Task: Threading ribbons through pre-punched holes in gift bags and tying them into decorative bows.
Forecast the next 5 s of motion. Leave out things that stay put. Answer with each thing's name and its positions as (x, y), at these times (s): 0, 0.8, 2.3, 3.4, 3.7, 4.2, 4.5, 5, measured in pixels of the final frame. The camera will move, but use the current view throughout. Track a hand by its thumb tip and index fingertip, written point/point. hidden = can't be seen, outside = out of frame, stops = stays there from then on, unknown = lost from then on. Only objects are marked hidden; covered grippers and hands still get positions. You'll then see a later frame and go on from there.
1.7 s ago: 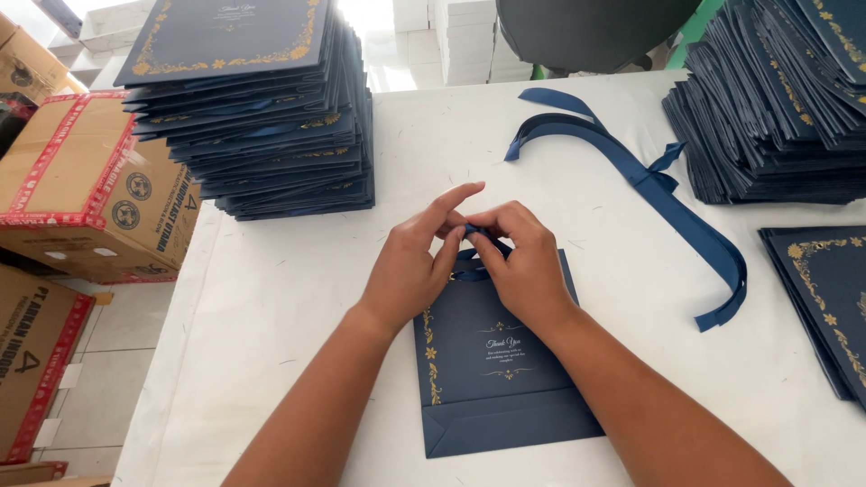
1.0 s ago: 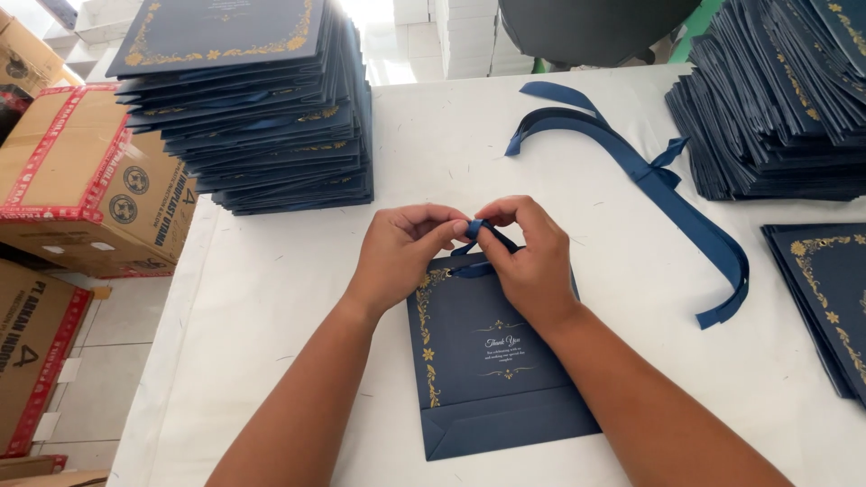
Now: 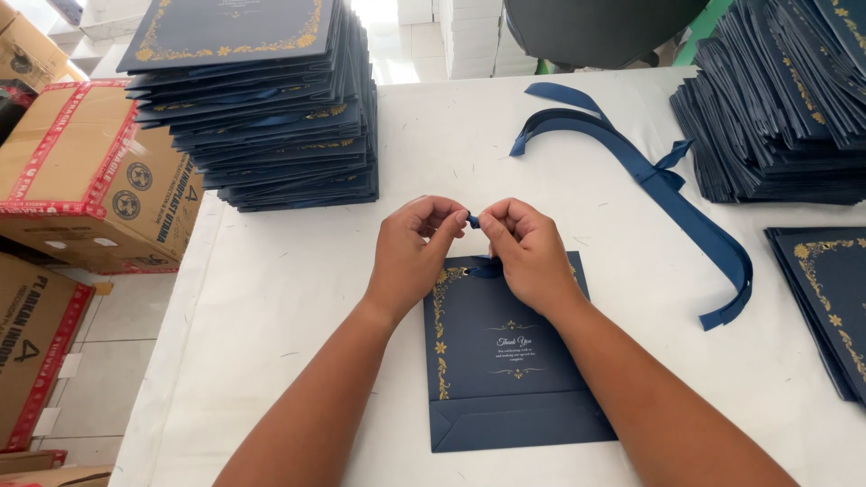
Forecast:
left hand: (465, 212)/(469, 214) (464, 214)/(468, 211) (482, 242)/(481, 223) (468, 215)/(450, 172) (470, 219)/(472, 213) (469, 218)/(472, 215) (467, 217)/(473, 214) (492, 246)/(490, 204)
right hand: (485, 220)/(479, 232) (480, 228)/(473, 234) (484, 214)/(487, 214) (492, 208)/(492, 217) (494, 226)/(502, 208) (493, 217)/(490, 223) (490, 219)/(490, 225) (484, 224)/(493, 207)

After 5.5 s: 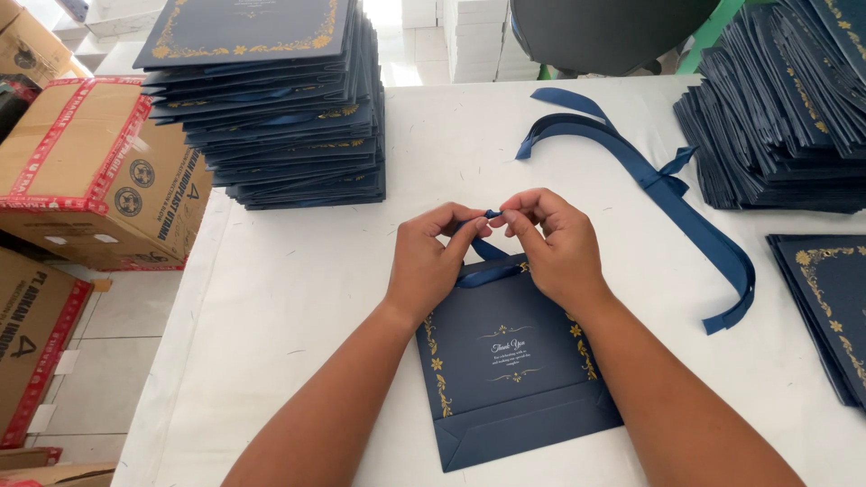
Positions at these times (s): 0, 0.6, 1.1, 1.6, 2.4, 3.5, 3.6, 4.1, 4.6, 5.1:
navy gift bag with gold border: (509, 357) (509, 357) (509, 357) (509, 357) (509, 357) (583, 401) (588, 417) (586, 419) (586, 415) (502, 281)
blue satin ribbon: (487, 241) (491, 251) (491, 247) (483, 246) (491, 238) (603, 369) (593, 389) (559, 396) (544, 414) (485, 205)
left hand: (483, 220)/(489, 217) (491, 236)/(488, 233) (489, 235)/(487, 232) (485, 232)/(483, 232) (489, 240)/(485, 239) (480, 480)/(486, 468) outside/(514, 476) outside (524, 482)/(506, 472) (453, 242)/(401, 197)
right hand: (506, 212)/(499, 210) (492, 232)/(497, 225) (501, 228)/(505, 222) (530, 197)/(516, 186) (514, 218)/(514, 226) (668, 469)/(708, 385) outside/(665, 408) outside/(535, 432) outside/(563, 422) (558, 293)/(556, 279)

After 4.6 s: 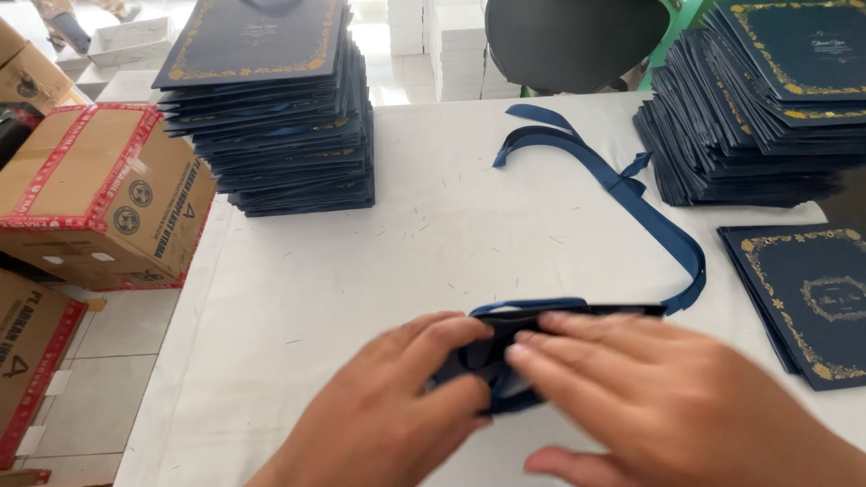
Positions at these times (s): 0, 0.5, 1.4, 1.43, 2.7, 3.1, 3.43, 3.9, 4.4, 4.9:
navy gift bag with gold border: (541, 354) (481, 268) outside outside (266, 22) stops
blue satin ribbon: (503, 349) (463, 200) hidden hidden outside outside outside outside outside hidden
navy gift bag with gold border: (819, 298) (819, 298) (819, 298) (819, 298) (819, 298) (819, 298) (822, 296) (583, 290) (522, 336) (492, 340)
left hand: (489, 408)/(472, 396) (433, 229)/(387, 193) (450, 260)/(456, 256) (451, 260)/(457, 259) (451, 275)/(452, 274) (443, 272)/(445, 274) (451, 274)/(454, 276) (425, 247)/(445, 228) (518, 381)/(526, 305) (492, 383)/(512, 303)
right hand: (524, 464)/(518, 353) (530, 276)/(528, 264) (353, 9)/outside (327, 0)/outside (552, 57)/(571, 35) (817, 166)/outside (737, 303)/(794, 267) (583, 350)/(570, 284) (621, 194)/(648, 207) (667, 190)/(667, 201)

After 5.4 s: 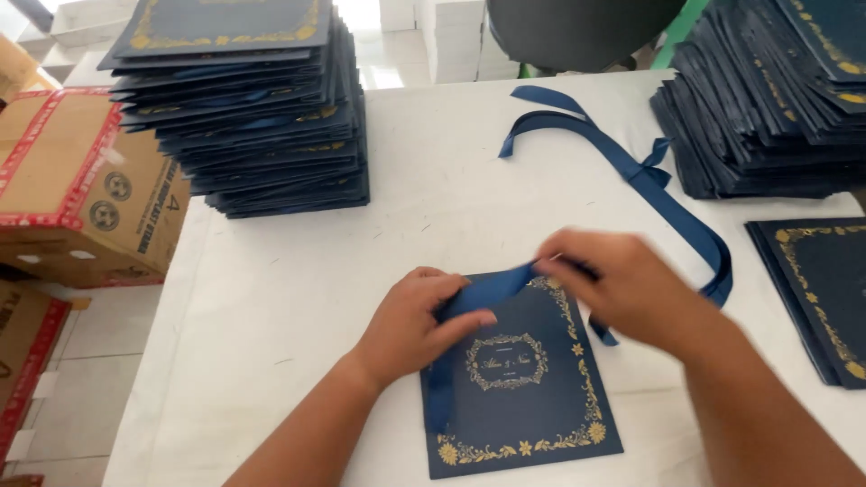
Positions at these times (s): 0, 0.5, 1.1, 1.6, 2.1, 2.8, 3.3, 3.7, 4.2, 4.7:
blue satin ribbon: (494, 287) (558, 256) (611, 273) (610, 269) (603, 275) (607, 277) (607, 281) (608, 280) (607, 269) (614, 273)
left hand: (493, 319)/(474, 313) (468, 283)/(457, 302) (469, 284)/(468, 290) (467, 283)/(469, 285) (473, 287)/(483, 274) (474, 288)/(473, 271) (479, 288)/(481, 274) (476, 290)/(479, 279) (470, 294)/(479, 289) (468, 296)/(479, 288)
right hand: (544, 273)/(535, 272) (603, 232)/(589, 211) (502, 275)/(496, 253) (492, 296)/(488, 267) (491, 292)/(487, 282) (495, 289)/(493, 288) (493, 291)/(490, 293) (491, 288)/(489, 293) (491, 295)/(490, 297) (487, 295)/(480, 297)

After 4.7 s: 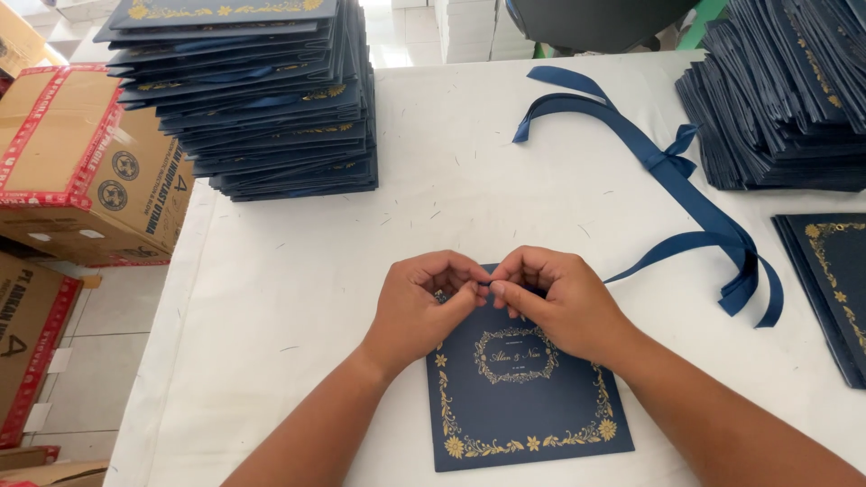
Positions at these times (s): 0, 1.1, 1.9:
navy gift bag with gold border: (517, 358) (510, 381) (502, 402)
blue satin ribbon: (633, 268) (645, 250) (627, 253)
left hand: (478, 288)/(490, 280) (482, 331)/(476, 283) (470, 301)/(482, 298)
right hand: (498, 287)/(490, 290) (523, 292)/(531, 296) (500, 309)/(512, 318)

